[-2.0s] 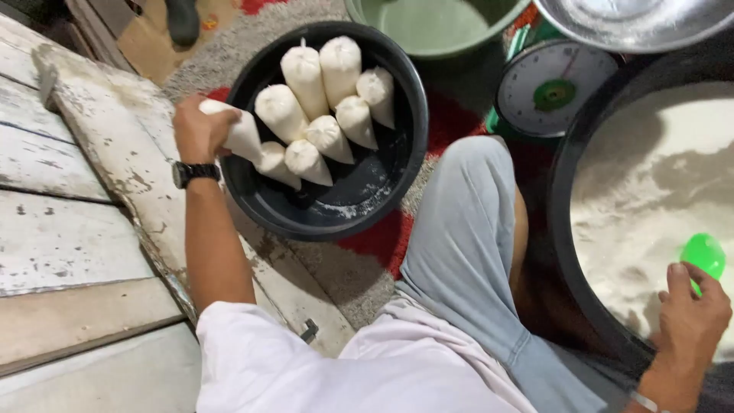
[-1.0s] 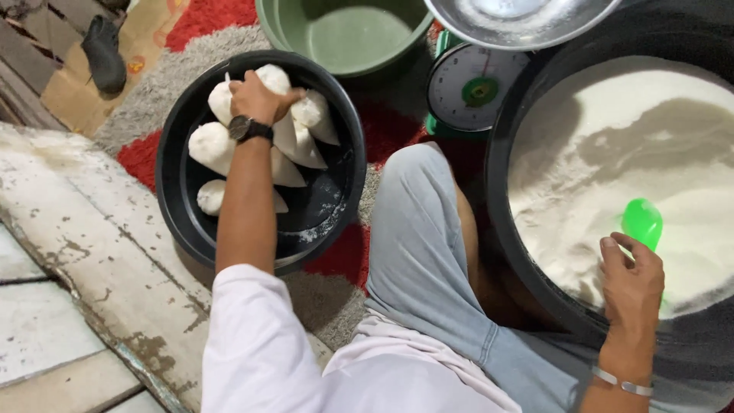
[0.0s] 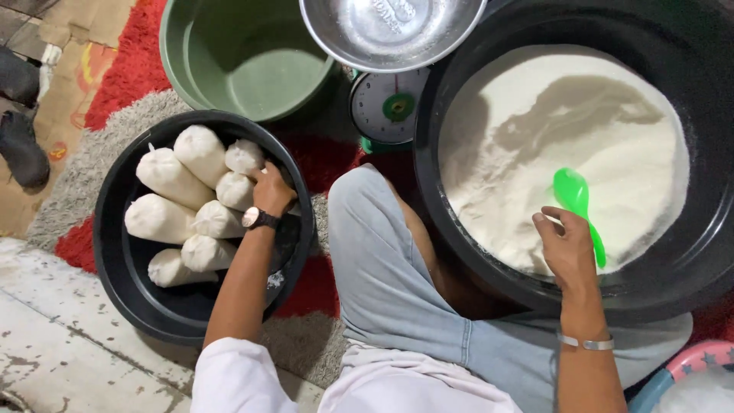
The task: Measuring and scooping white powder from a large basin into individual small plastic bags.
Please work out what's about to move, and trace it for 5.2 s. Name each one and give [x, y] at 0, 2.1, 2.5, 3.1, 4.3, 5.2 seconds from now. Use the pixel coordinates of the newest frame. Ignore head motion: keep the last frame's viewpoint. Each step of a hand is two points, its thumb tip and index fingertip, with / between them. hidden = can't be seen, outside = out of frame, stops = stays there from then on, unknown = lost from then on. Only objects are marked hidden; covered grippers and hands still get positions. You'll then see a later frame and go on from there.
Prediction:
small tied bag of white powder: [267, 179] [298, 192] stops
clear plastic bag: hidden hidden [666, 189] [596, 180] [579, 180] [581, 173]
left hand: [292, 190]/[266, 164] [549, 178]/[550, 174] [580, 160]/[577, 159] [581, 178]/[594, 165] [563, 168]/[576, 168] [561, 171]/[585, 160]

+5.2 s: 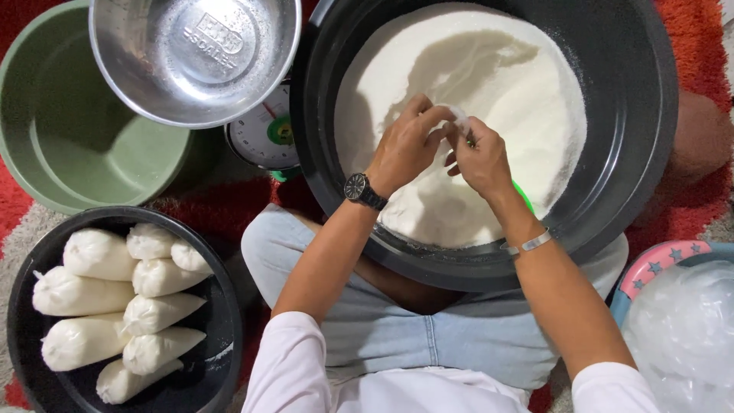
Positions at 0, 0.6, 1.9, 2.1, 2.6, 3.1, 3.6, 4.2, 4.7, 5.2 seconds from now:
green plastic scoop: [522, 198] [522, 198] [522, 198] [522, 198] [485, 155] [483, 128] [484, 137] stops
clear plastic bag: [452, 128] [429, 165] [427, 140] [426, 138] [431, 143] [427, 134] [430, 140] [427, 162] [417, 171] [413, 162]
left hand: [434, 133]/[447, 116] [396, 174]/[410, 159] [409, 159]/[421, 117] [413, 149]/[425, 101] [414, 159]/[432, 111] [415, 148]/[426, 97] [414, 157]/[428, 109] [400, 172]/[423, 148] [391, 181]/[403, 151] [389, 180]/[401, 139]
right hand: [453, 130]/[448, 137] [447, 160]/[441, 137] [442, 135]/[445, 128] [478, 118]/[484, 114] [500, 175]/[508, 169] [504, 154]/[508, 146] [508, 147]/[507, 146] [449, 148]/[455, 149] [442, 152]/[441, 146] [507, 150]/[513, 144]

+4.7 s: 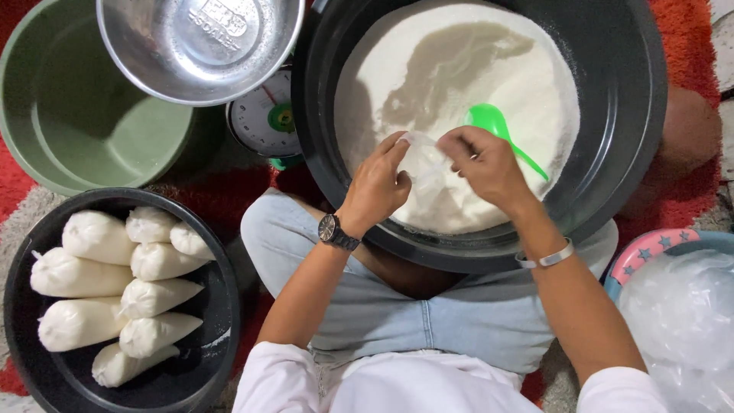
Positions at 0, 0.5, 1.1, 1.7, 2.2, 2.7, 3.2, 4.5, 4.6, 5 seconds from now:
green plastic scoop: [494, 127] [487, 133] [472, 165] [468, 142] [501, 140] [470, 165] [465, 167] [459, 172] stops
clear plastic bag: [423, 164] [421, 155] [423, 154] [425, 151] [431, 140] [433, 151] [428, 155] [424, 163] stops
left hand: [398, 174]/[410, 144] [397, 172]/[409, 131] [398, 172]/[411, 131] [403, 171]/[414, 127] [406, 163]/[421, 121] [416, 178]/[430, 134] [412, 181]/[428, 136] [413, 186]/[427, 149] stops
right hand: [448, 146]/[447, 140] [510, 149]/[516, 143] [486, 169]/[490, 176] [493, 156]/[487, 157] [551, 156]/[543, 151] [514, 175]/[509, 169] [506, 176]/[506, 175] [495, 179]/[500, 174] [496, 180]/[501, 176] [494, 180]/[507, 183]

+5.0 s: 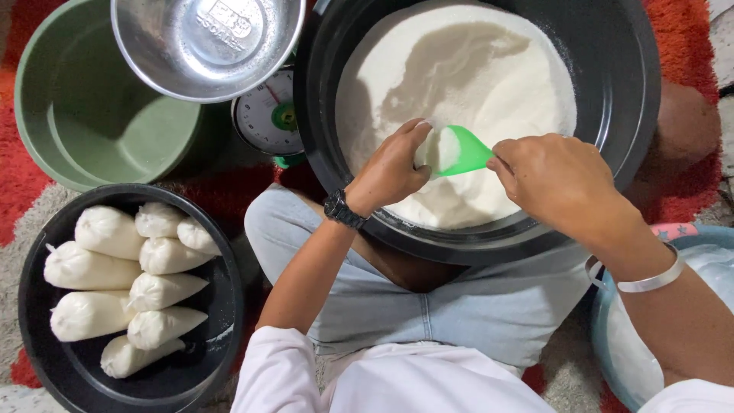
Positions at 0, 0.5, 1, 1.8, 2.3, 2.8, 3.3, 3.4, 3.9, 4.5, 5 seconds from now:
green plastic scoop: [463, 153] [460, 153] [459, 150] [468, 129] [516, 168] [464, 163] [480, 136] [486, 131] [471, 149] [463, 147] [460, 148]
left hand: [419, 172]/[430, 131] [418, 171]/[429, 137] [417, 170]/[429, 138] [416, 164]/[415, 113] [419, 166]/[420, 112] [418, 166]/[419, 111] [414, 168]/[415, 115] [411, 167]/[416, 117] [418, 166]/[427, 116] [417, 170]/[427, 130] [419, 170]/[427, 128]
right hand: [499, 164]/[512, 168] [494, 164]/[515, 173] [494, 164]/[512, 170] [498, 167]/[503, 139] [539, 178]/[544, 175] [485, 161]/[480, 171] [516, 149]/[508, 152] [526, 146]/[519, 151] [521, 158]/[517, 169] [501, 156]/[499, 156] [500, 156]/[502, 156]

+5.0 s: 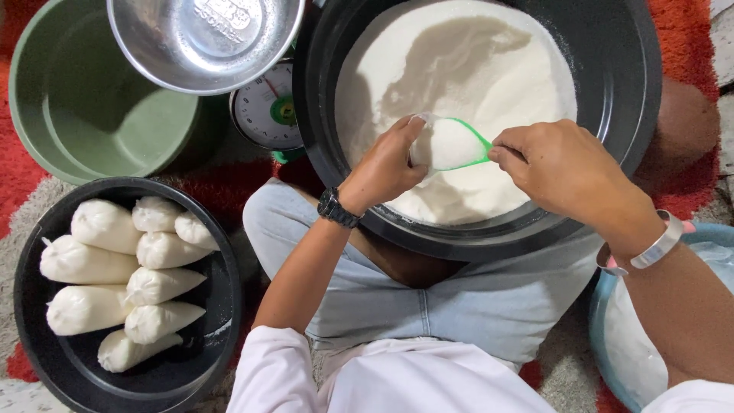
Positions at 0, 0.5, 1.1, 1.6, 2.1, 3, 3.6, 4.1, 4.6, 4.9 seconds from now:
green plastic scoop: [460, 146] [458, 146] [462, 148] [462, 149] [462, 148] [465, 145] [464, 144] [463, 142] [470, 142] [481, 123]
clear plastic bag: [423, 143] [423, 144] [426, 145] [428, 146] [428, 146] [430, 145] [430, 147] [429, 146] [435, 138] [448, 120]
left hand: [419, 168]/[427, 125] [420, 170]/[428, 127] [419, 170]/[430, 126] [421, 171]/[433, 128] [422, 170]/[433, 131] [423, 168]/[434, 127] [425, 169]/[434, 129] [429, 169]/[433, 126] [431, 158]/[441, 122] [441, 142]/[456, 95]
right hand: [501, 154]/[502, 153] [499, 156]/[500, 155] [499, 158]/[500, 157] [498, 159]/[500, 158] [498, 161]/[502, 157] [497, 161]/[508, 161] [501, 163]/[501, 148] [498, 157]/[500, 148] [505, 156]/[504, 151] [517, 144]/[516, 139]

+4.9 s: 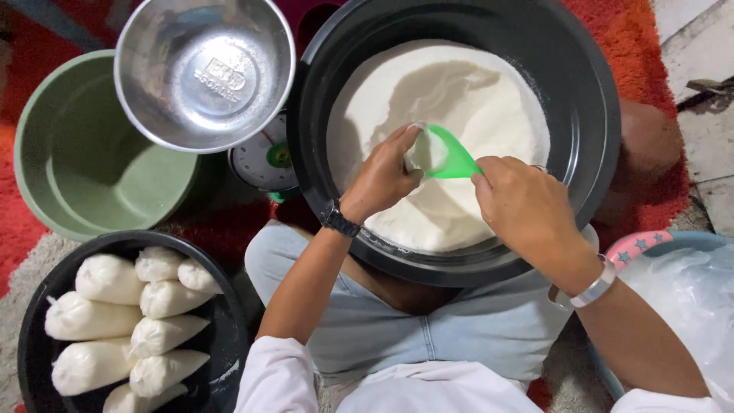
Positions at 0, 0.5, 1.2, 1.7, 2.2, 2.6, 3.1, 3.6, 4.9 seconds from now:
green plastic scoop: [451, 157] [448, 148] [463, 134] [448, 115] [456, 135] [464, 203] [454, 209] [446, 211] [475, 172]
left hand: [416, 175]/[426, 133] [416, 168]/[416, 119] [416, 169]/[417, 125] [415, 162]/[425, 128] [406, 170]/[424, 130] [405, 171]/[423, 128] [403, 169]/[416, 127] [402, 169]/[414, 127] [401, 173]/[410, 129]
right hand: [484, 174]/[483, 169] [475, 172]/[477, 160] [464, 175]/[485, 146] [451, 155]/[458, 139] [472, 166]/[469, 161] [482, 217]/[481, 217] [461, 220]/[465, 216] [458, 222]/[462, 217] [516, 190]/[510, 187]

